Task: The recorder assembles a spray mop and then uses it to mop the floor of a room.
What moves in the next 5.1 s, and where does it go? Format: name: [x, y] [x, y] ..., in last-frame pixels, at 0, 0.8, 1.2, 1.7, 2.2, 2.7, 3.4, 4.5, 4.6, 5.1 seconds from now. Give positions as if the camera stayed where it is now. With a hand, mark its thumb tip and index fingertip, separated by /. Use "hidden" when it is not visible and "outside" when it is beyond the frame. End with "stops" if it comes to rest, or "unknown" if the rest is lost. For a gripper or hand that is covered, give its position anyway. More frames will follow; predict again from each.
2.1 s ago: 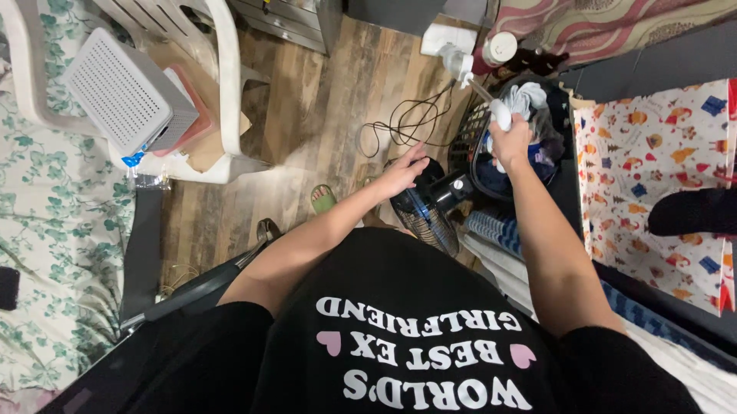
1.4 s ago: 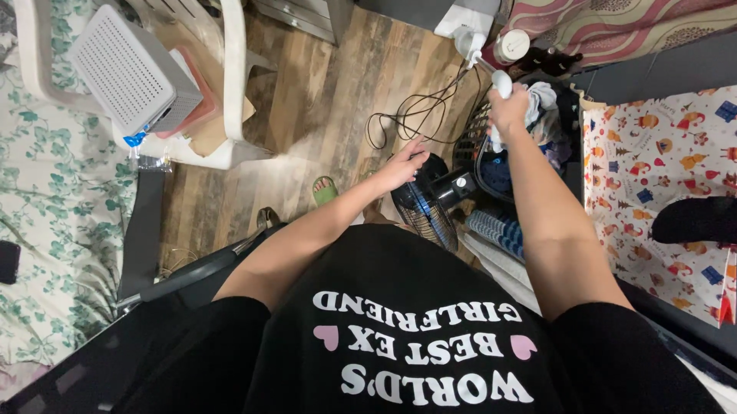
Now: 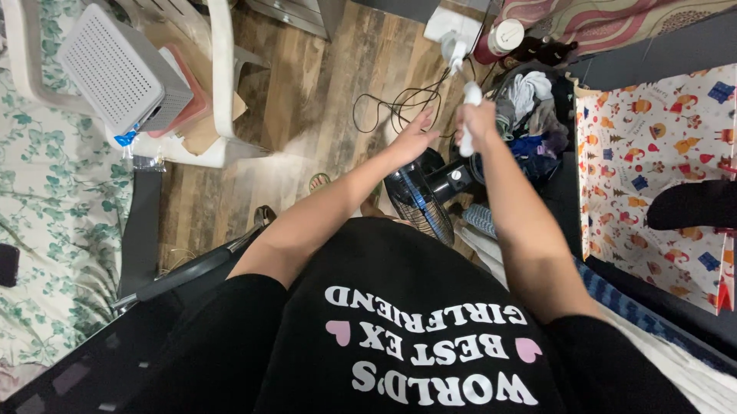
white stick mop with metal pole: [462, 71] [402, 115] [387, 118] [339, 142] [298, 146] [280, 137] [311, 142] [317, 204] [321, 217] [300, 199]
left hand: [438, 132]/[432, 106] [431, 143]/[425, 121] [405, 142]/[394, 121] [387, 145]/[375, 125] [359, 158]/[346, 142] [345, 172]/[335, 156] [350, 172]/[339, 159] [367, 216]/[361, 200] [370, 219]/[367, 203] [328, 231]/[338, 222]
right hand: [458, 114]/[463, 115] [432, 157]/[433, 157] [423, 160]/[426, 158] [397, 163]/[398, 162] [364, 173]/[361, 160] [345, 157]/[339, 144] [383, 159]/[387, 145] [373, 236]/[385, 245] [368, 252]/[378, 261] [319, 231]/[325, 235]

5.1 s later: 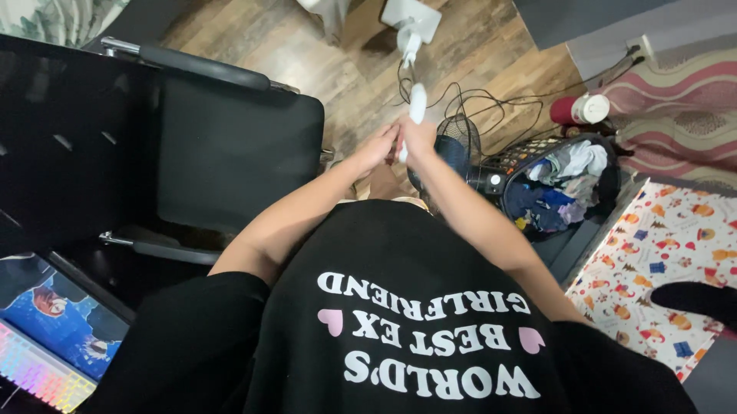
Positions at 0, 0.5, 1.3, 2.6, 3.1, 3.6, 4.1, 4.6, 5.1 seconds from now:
white stick mop with metal pole: [412, 71] [427, 32] [387, 144] [372, 110] [386, 108] [380, 103] [387, 106] [357, 96] [326, 65]
left hand: [396, 128]/[404, 129] [407, 109]/[414, 106] [403, 156]/[406, 148] [396, 126]/[404, 125] [419, 112]/[417, 110] [419, 113]/[420, 114] [430, 110]/[426, 110] [382, 99]/[385, 100] [361, 78]/[365, 77]
right hand: [400, 116]/[402, 124] [423, 81]/[427, 90] [434, 208]/[445, 211] [433, 152]/[443, 152] [451, 142]/[463, 143] [444, 146]/[457, 147] [446, 144]/[457, 150] [403, 142]/[412, 145] [367, 105]/[376, 113]

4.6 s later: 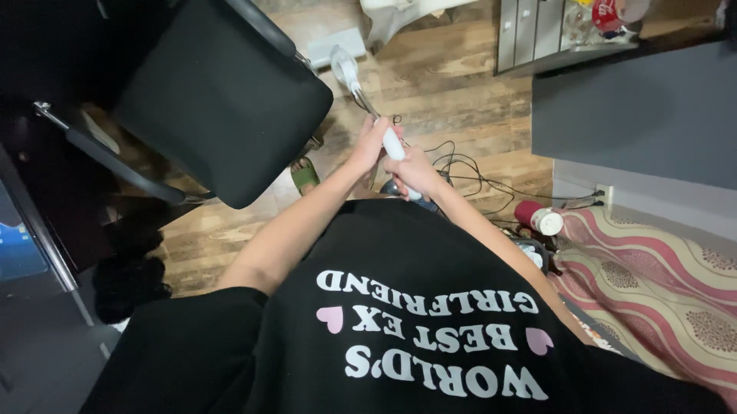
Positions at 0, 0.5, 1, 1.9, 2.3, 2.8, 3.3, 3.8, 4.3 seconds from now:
white stick mop with metal pole: [365, 102] [352, 59] [342, 31] [347, 84] [344, 66] [359, 92] [370, 79] [388, 113] [392, 149]
left hand: [385, 117]/[388, 119] [377, 88]/[380, 90] [366, 94]/[354, 76] [365, 139]/[351, 113] [368, 140]/[362, 115] [375, 145]/[367, 121] [373, 147]/[362, 120] [380, 151]/[370, 122] [385, 159]/[383, 128]
right hand: [384, 165]/[391, 172] [370, 115]/[374, 126] [361, 78]/[374, 73] [368, 147]/[377, 136] [368, 141]/[370, 124] [381, 147]/[388, 148] [408, 128]/[412, 120] [446, 161]/[445, 155] [443, 196]/[446, 189]

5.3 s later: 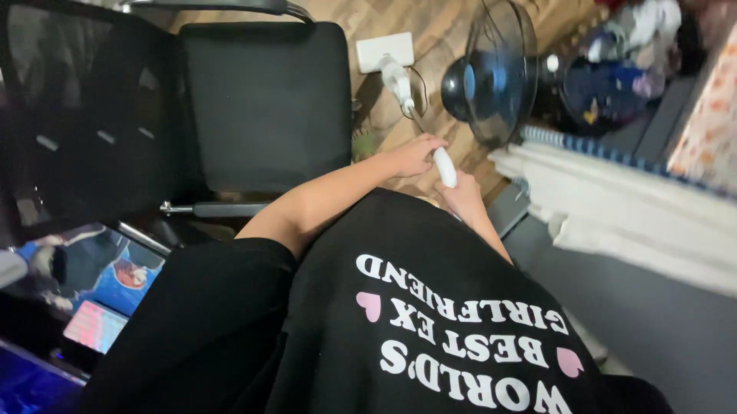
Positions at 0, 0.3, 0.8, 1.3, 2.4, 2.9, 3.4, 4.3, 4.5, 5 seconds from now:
white stick mop with metal pole: [415, 117] [412, 172] [420, 243] [458, 272] [515, 222] [520, 217] [482, 255] [555, 223] [541, 233] [488, 273]
left hand: [430, 166]/[446, 143] [426, 210]/[433, 205] [422, 296]/[430, 292] [438, 333]/[446, 333] [466, 258]/[502, 261] [461, 258]/[500, 265] [432, 292]/[466, 316] [470, 267]/[519, 258] [470, 269]/[518, 264] [463, 301]/[507, 305]
right hand: [437, 185]/[442, 186] [430, 248]/[433, 245] [420, 331]/[427, 324] [426, 366]/[432, 364] [486, 262]/[481, 263] [482, 254]/[475, 256] [439, 299]/[441, 299] [520, 265]/[524, 263] [505, 277]/[508, 277] [439, 321]/[441, 322]

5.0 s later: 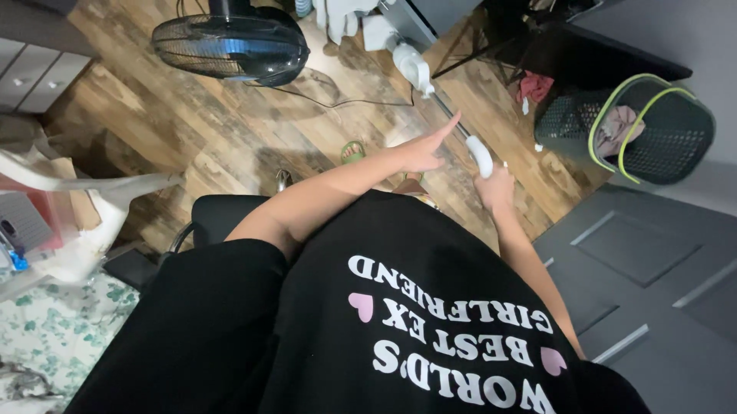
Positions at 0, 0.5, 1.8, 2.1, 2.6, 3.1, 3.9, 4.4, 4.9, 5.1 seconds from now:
white stick mop with metal pole: [439, 103] [438, 136] [488, 156] [474, 133] [445, 131] [489, 115] [516, 92] [526, 104] [503, 88] [495, 88]
left hand: [441, 162]/[459, 108] [444, 177]/[466, 127] [474, 197]/[499, 178] [475, 158]/[477, 141] [397, 168]/[395, 159] [449, 142]/[448, 130] [463, 92]/[468, 85] [470, 122]/[482, 107] [457, 90]/[469, 77] [446, 87]/[461, 73]
right hand: [481, 173]/[486, 167] [462, 217]/[465, 214] [483, 199]/[481, 199] [452, 158]/[439, 156] [408, 165]/[411, 141] [456, 139]/[461, 118] [469, 113]/[494, 77] [477, 121]/[506, 93] [450, 93]/[482, 66] [449, 87]/[481, 61]

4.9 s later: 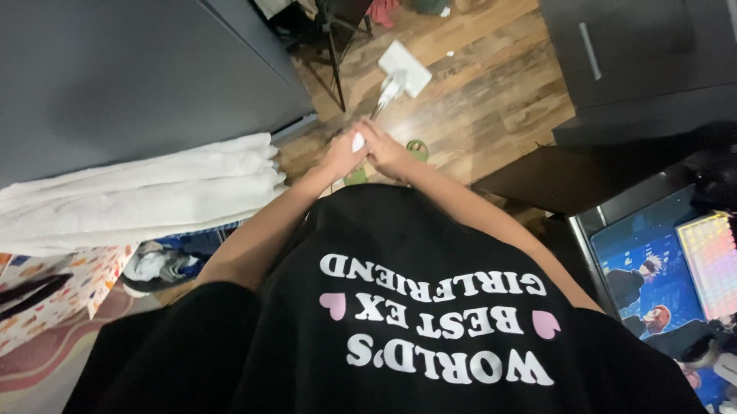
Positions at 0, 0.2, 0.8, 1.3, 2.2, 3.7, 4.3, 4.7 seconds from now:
white stick mop with metal pole: [381, 105] [378, 110] [396, 100] [384, 115] [407, 110] [383, 134] [445, 101] [429, 121]
left hand: [369, 147]/[362, 128] [364, 150]/[356, 132] [379, 154]/[379, 124] [357, 148]/[362, 133] [372, 152]/[375, 127] [337, 164]/[339, 141] [407, 123]/[417, 104] [385, 140]/[400, 117]
right hand: [370, 155]/[357, 122] [365, 155]/[352, 124] [382, 151]/[370, 126] [360, 146]/[356, 121] [379, 152]/[374, 123] [366, 173]/[350, 134] [404, 148]/[429, 105] [391, 163]/[410, 120]

